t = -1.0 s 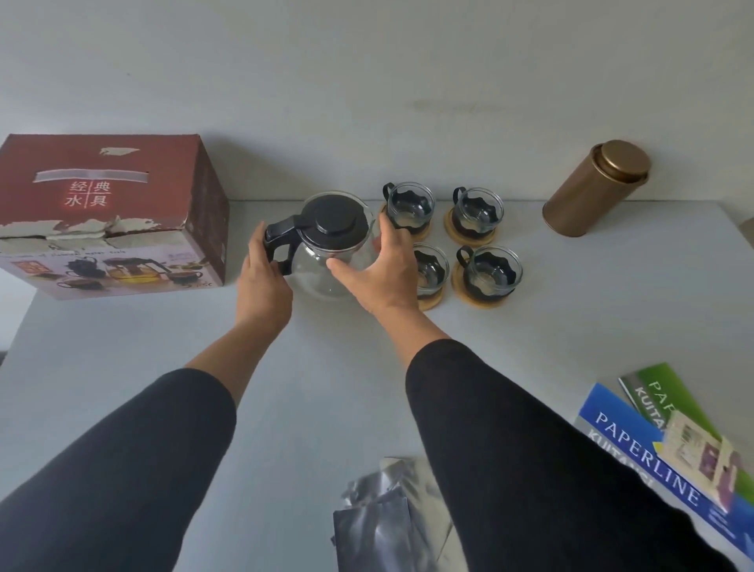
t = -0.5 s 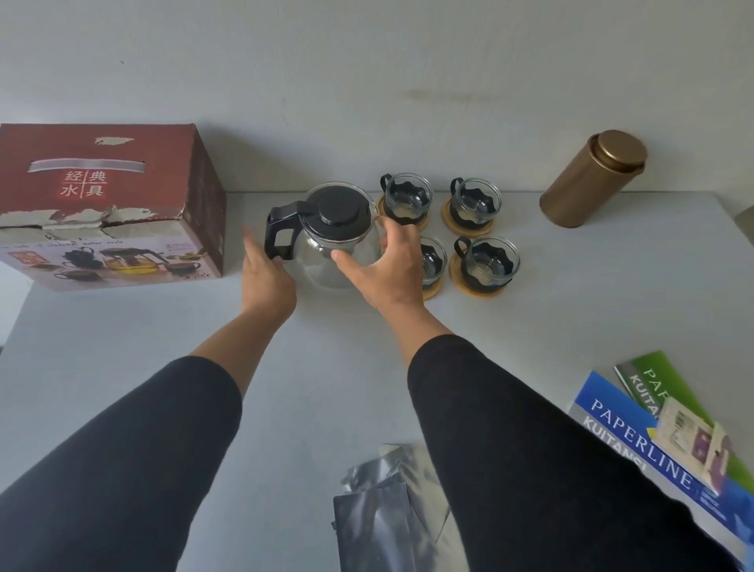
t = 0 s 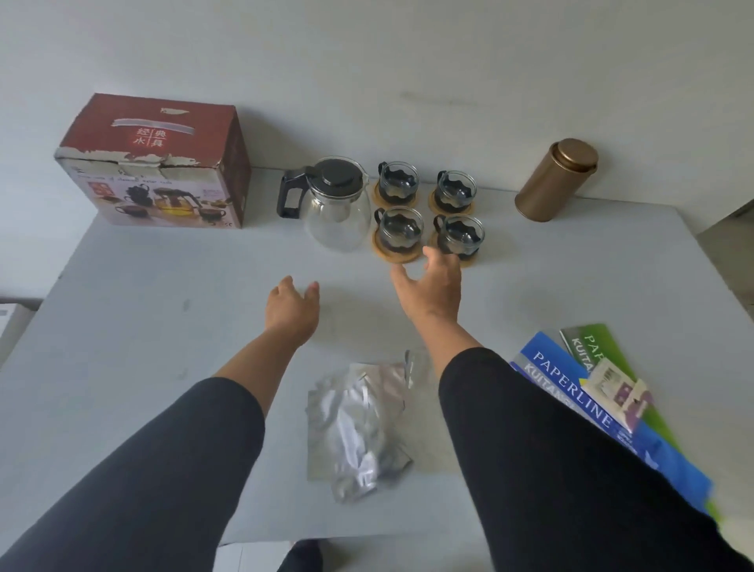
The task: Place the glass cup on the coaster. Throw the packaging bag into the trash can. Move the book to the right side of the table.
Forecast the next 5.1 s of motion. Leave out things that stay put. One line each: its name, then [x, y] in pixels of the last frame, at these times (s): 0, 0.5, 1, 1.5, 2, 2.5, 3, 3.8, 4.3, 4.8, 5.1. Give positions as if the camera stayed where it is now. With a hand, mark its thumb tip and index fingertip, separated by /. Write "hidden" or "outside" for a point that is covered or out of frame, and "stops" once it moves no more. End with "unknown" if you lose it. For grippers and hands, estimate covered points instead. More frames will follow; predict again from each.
bunch of silver foil packaging bags: [371, 427] [401, 403] [384, 391] [371, 391] [411, 393] outside outside [669, 561] hidden hidden hidden
left hand: [312, 280]/[286, 276] [372, 393]/[308, 407] [394, 424]/[344, 391] [379, 432]/[338, 389] [416, 434]/[374, 363] outside outside [670, 556]/[653, 520] outside/[692, 553] outside [644, 423]/[604, 415]
right hand: [396, 264]/[421, 248] [446, 379]/[500, 375] [393, 409]/[432, 387] [382, 397]/[398, 397] [414, 430]/[432, 412] outside outside outside outside outside outside

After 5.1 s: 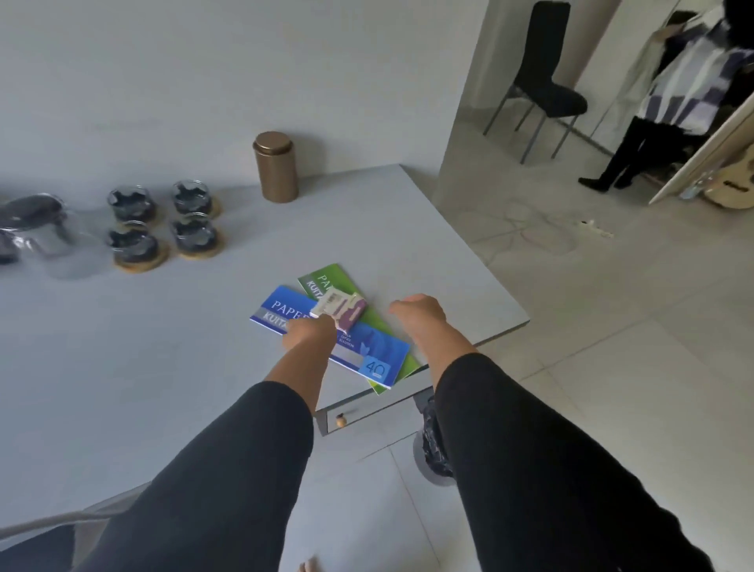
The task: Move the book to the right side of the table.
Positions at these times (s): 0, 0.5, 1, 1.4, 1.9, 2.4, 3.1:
stack of blue and green receipt books with small packet: [336, 329] [336, 329] [351, 314] [347, 304] [355, 321] [359, 284] [337, 214]
left hand: [323, 317]/[313, 326] [311, 306]/[295, 324] [338, 293]/[315, 292] [327, 284]/[322, 294] [348, 304]/[336, 309] [350, 267]/[342, 270] [326, 203]/[318, 208]
right hand: [393, 307]/[394, 315] [356, 294]/[369, 306] [349, 294]/[367, 295] [341, 284]/[352, 284] [356, 308]/[370, 307] [361, 271]/[371, 272] [336, 204]/[341, 206]

